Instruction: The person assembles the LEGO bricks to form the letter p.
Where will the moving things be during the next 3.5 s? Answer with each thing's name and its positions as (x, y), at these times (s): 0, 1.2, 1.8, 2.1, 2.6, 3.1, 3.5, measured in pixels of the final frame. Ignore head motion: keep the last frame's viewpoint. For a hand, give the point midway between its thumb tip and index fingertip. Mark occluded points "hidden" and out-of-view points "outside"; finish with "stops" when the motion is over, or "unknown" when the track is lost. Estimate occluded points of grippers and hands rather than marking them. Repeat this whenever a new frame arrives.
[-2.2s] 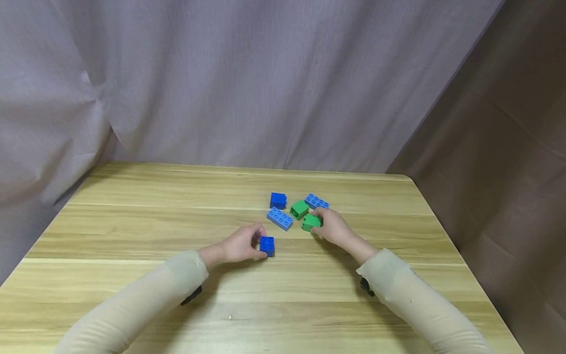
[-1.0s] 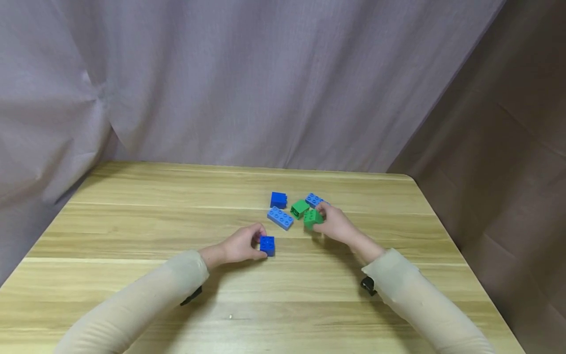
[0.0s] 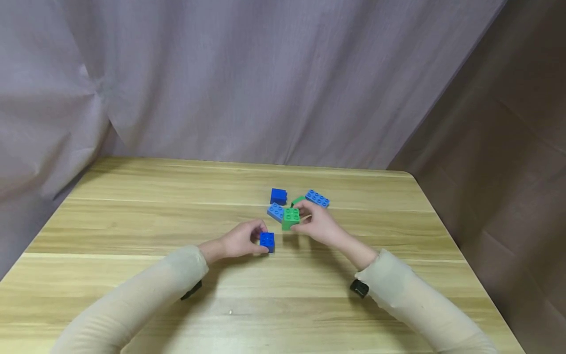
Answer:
green square brick: (291, 218) (272, 230) (270, 232) stops
right hand: (300, 219) (282, 231) (279, 233) (277, 231) stops

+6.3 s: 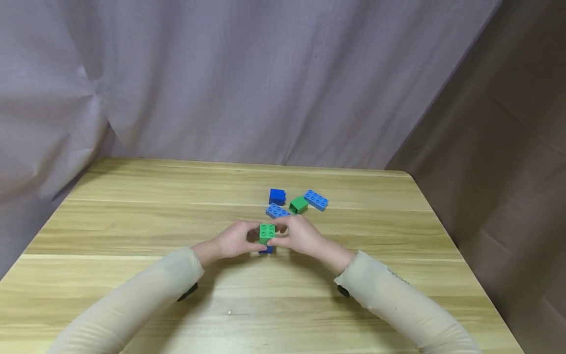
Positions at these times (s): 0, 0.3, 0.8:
right hand: (277, 234) (287, 229) (294, 214)

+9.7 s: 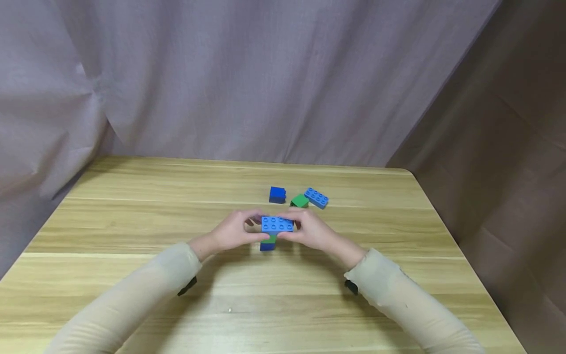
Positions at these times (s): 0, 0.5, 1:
right hand: (285, 226) (288, 227) (308, 211)

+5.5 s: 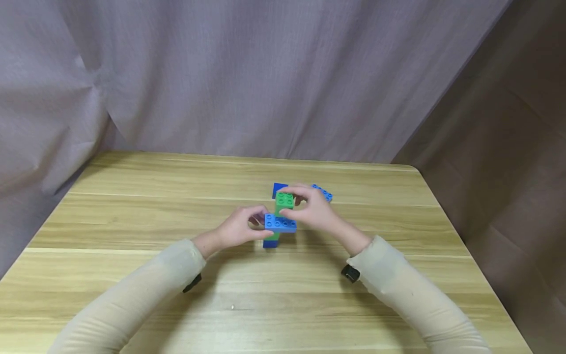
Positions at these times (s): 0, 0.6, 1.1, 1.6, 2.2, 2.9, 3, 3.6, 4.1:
green square brick: (285, 204) (279, 208) (274, 212) stops
right hand: (289, 202) (282, 207) (279, 211) (279, 213) (279, 210) (278, 213) (279, 213) (282, 214) (283, 215)

